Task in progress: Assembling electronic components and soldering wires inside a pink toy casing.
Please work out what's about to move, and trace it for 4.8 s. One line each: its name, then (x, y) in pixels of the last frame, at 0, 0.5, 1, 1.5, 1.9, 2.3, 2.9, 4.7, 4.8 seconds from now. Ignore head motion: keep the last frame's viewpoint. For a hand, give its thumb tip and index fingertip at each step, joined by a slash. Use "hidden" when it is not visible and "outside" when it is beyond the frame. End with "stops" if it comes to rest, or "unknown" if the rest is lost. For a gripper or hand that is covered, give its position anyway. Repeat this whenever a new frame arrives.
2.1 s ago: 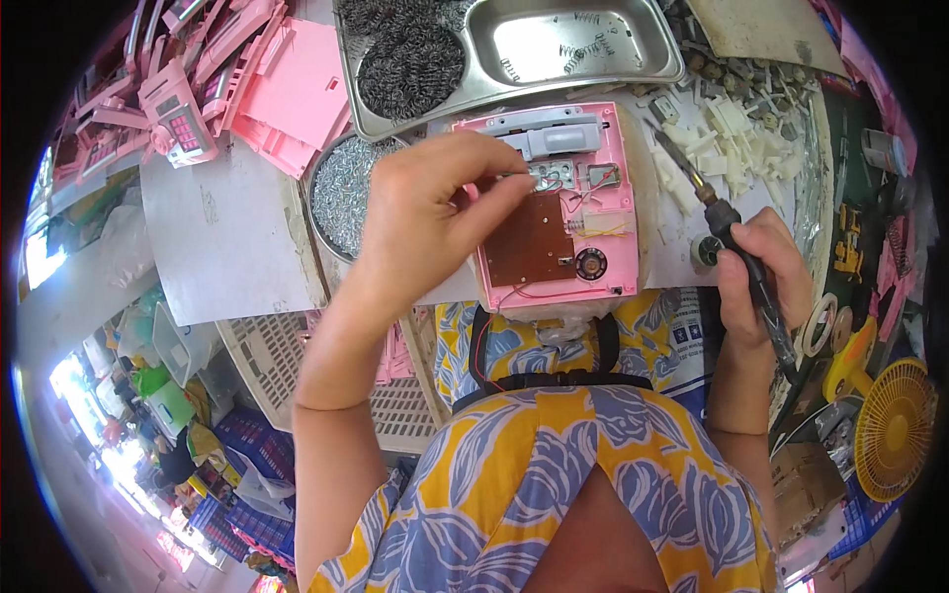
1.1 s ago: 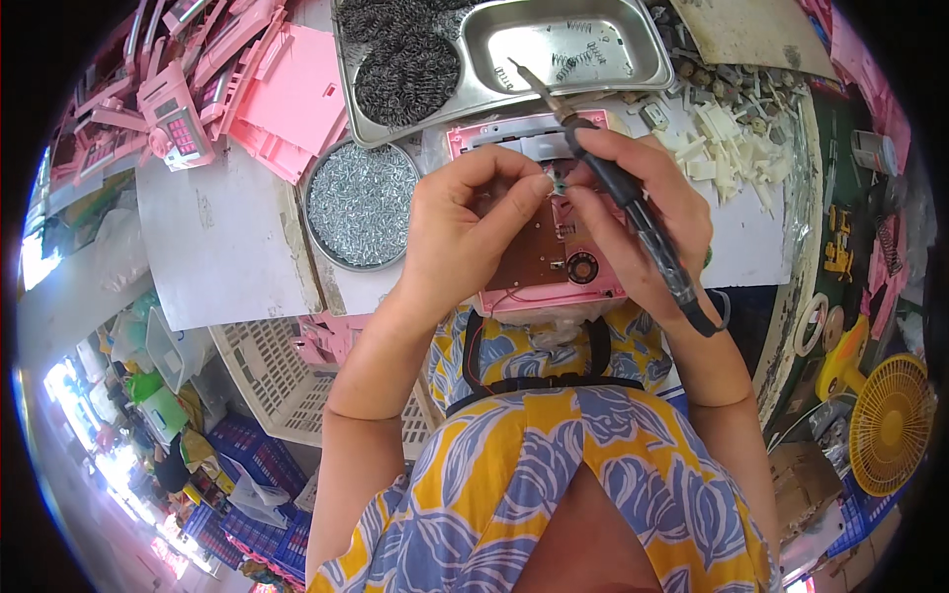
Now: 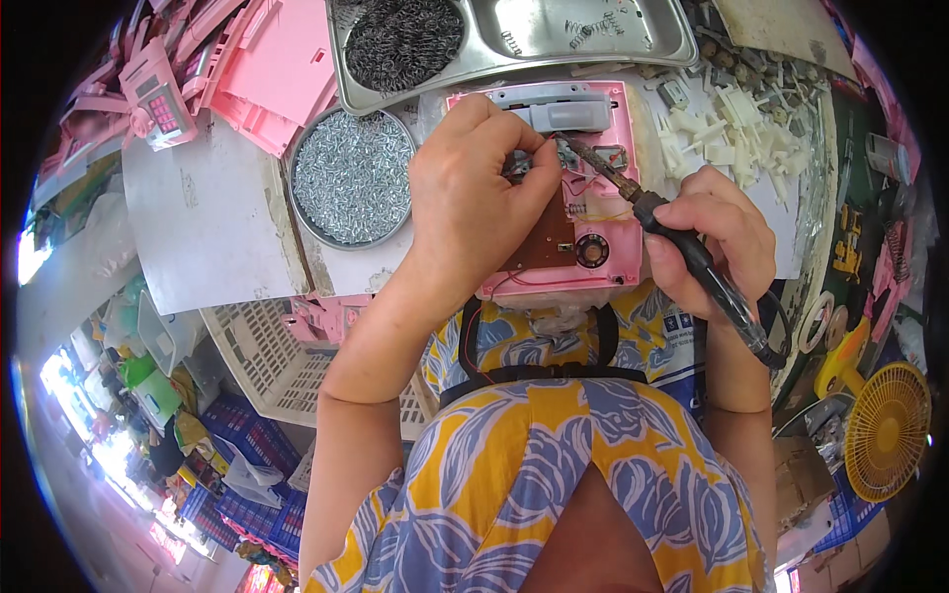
soldering iron: (670, 228) (676, 230) (672, 224) (673, 225) (671, 225) (673, 220) (715, 236) (723, 307) (719, 305)
left hand: (543, 145)/(530, 150) (541, 143)/(526, 146) (542, 142)/(526, 146) (543, 146)/(530, 147) (543, 151)/(529, 150) (541, 144)/(529, 146) (543, 145)/(530, 151) (568, 241)/(567, 229) (567, 240)/(566, 229)
right hand: (644, 236)/(662, 205) (650, 231)/(664, 210) (643, 223)/(654, 198) (646, 225)/(657, 201) (643, 223)/(652, 198) (644, 222)/(656, 195) (693, 241)/(711, 212) (714, 315)/(730, 289) (708, 315)/(723, 292)

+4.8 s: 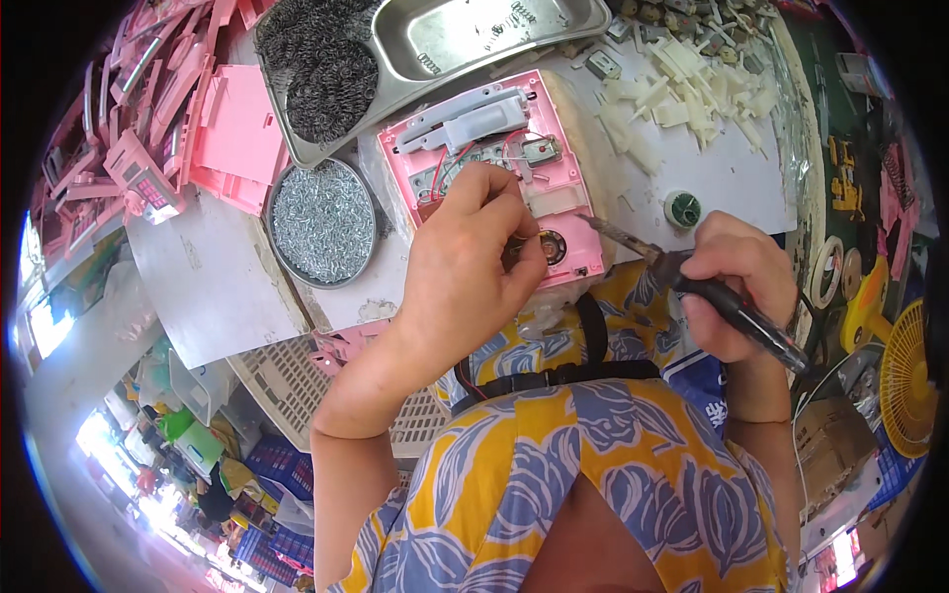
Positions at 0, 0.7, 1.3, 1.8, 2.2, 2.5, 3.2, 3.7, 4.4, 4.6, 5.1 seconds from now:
soldering iron: (692, 279) (670, 285) (695, 268) (702, 274) (682, 283) (679, 282) (803, 271) (916, 312) hidden hidden hidden
left hand: (527, 242)/(521, 232) (526, 242)/(522, 231) (531, 246)/(523, 229) (533, 245)/(530, 233) (542, 254)/(539, 237) (535, 256)/(539, 233) (530, 257)/(540, 240) (524, 239)/(535, 230) (446, 219)/(432, 196) (479, 220)/(475, 192) (499, 184)/(513, 158)
right hand: (684, 292)/(693, 263) (651, 293)/(652, 269) (682, 284)/(689, 250) (691, 291)/(700, 259) (670, 297)/(674, 268) (663, 296)/(667, 270) (805, 287)/(810, 247) (920, 285)/(921, 282) (603, 314)/(611, 252) (551, 281)/(561, 227) (563, 159)/(582, 142)

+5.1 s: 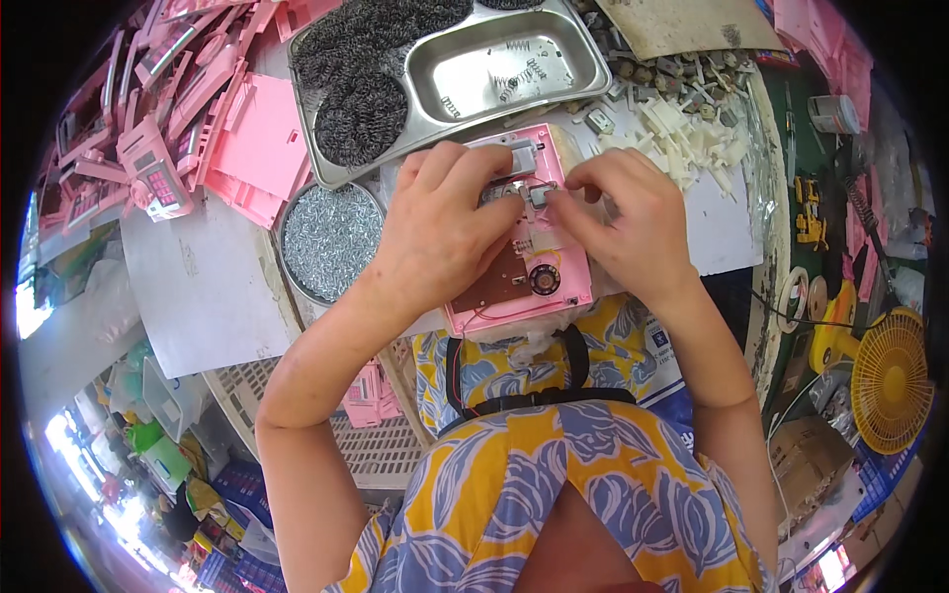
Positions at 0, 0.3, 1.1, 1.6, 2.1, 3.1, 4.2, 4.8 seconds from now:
left hand: (504, 221)/(519, 200) (507, 228)/(523, 199) (515, 244)/(543, 208) (514, 242)/(550, 197) (521, 243)/(555, 196) (461, 263)/(495, 221) (497, 303)/(535, 218) (464, 231)/(405, 141)
right hand: (561, 203)/(578, 188) (555, 197)/(576, 189) (574, 199)/(583, 196) (586, 194)/(591, 195) (579, 209)/(580, 200) (555, 199)/(566, 195) unknown

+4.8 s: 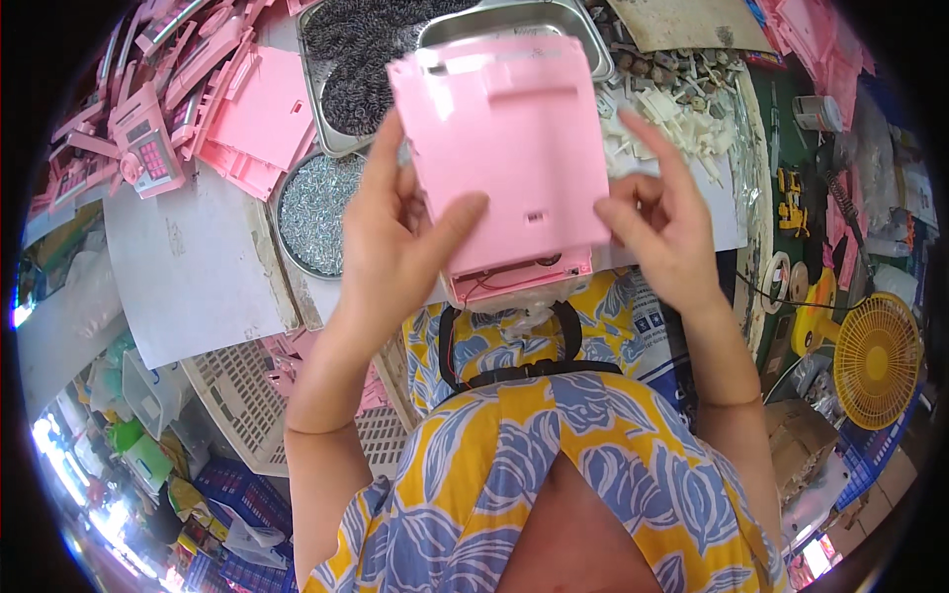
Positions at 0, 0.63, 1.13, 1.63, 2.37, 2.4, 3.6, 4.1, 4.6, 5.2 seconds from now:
pink back cover: (501, 154) (469, 157) (506, 201) stops
grey electric screwdriver: hidden hidden hidden hidden outside outside (787, 313) (759, 319) (772, 315) (769, 206)
left hand: (475, 193)/(418, 107) (390, 181)/(353, 123) (472, 233)/(415, 159) (460, 260)/(431, 206) (337, 192)/(322, 208) (332, 195)/(319, 210) (559, 283)/(559, 265) (550, 259)/(523, 268) (561, 276)/(571, 263) (346, 208)/(335, 204)
right hand: (598, 202)/(611, 118) (594, 255)/(598, 199) (574, 249)/(577, 179) (567, 245)/(548, 180) unknown

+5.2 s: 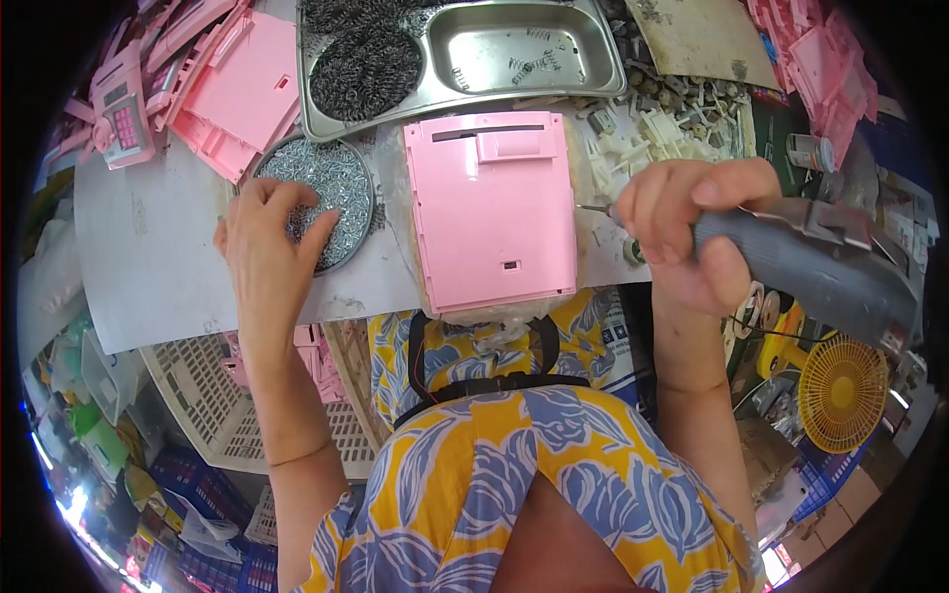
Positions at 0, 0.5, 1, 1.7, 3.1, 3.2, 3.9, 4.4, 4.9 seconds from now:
grey electric screwdriver: (771, 255) (762, 217) (776, 321) (740, 103) (523, 201) (517, 207) (527, 12) outside (447, 175)
left hand: (323, 203)/(312, 197) (333, 188)/(319, 193) (535, 266)/(545, 251) (503, 217)/(474, 231) (434, 230)/(424, 221) (435, 225)/(424, 213) (346, 206)/(334, 199) (381, 210)/(368, 208) (425, 220)/(413, 209)
right hand: (720, 270)/(708, 200) (688, 241)/(680, 176) (768, 436)/(771, 309) (623, 77)/(630, 64) (516, 343)/(407, 148) (523, 370)/(402, 135) (433, 48)/(388, 9) (376, 72)/(370, 42) (381, 237)/(353, 124)

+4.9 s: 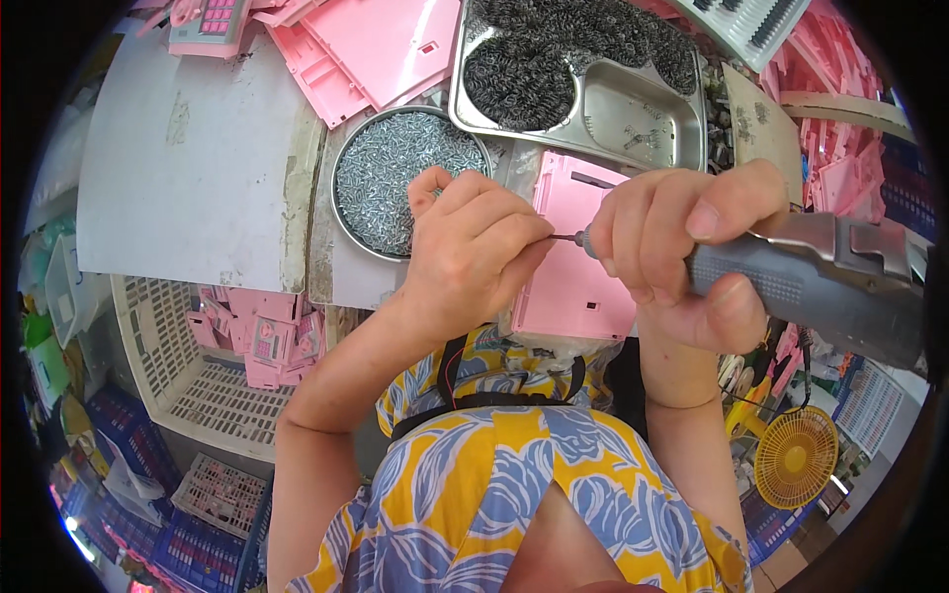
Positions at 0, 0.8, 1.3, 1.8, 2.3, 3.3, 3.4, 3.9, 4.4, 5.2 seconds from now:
pink toy casing with grey mechanism: (580, 251) (580, 251) (580, 251) (580, 251) (585, 246) (198, 348) hidden hidden hidden hidden
pink back cover: (580, 246) (580, 246) (580, 246) (580, 246) (588, 241) (198, 348) hidden hidden hidden hidden
grey electric screwdriver: (764, 279) (746, 224) (759, 376) (703, 405) (723, 380) (847, 213) (853, 219) (855, 161) stops
pink toy casing with keypad and black mechanism: (209, 21) (209, 21) (209, 21) (209, 21) (209, 21) (209, 21) (209, 21) (186, 24) (523, 213) (580, 246)
left hand: (535, 241)/(536, 229) (440, 181)/(421, 181) (532, 291)/(546, 283) (492, 287)/(542, 273) (564, 249)/(578, 233) (219, 339)/(202, 350) (169, 270)/(149, 277) unknown
right hand: (742, 299)/(702, 198) (634, 233)/(615, 174) (740, 435)/(729, 338) (604, 427)/(611, 380) (620, 433)/(618, 367) (808, 210)/(824, 151) (810, 208)/(830, 153) (813, 251)/(850, 230) (499, 362)/(484, 241) (619, 267)/(656, 220)

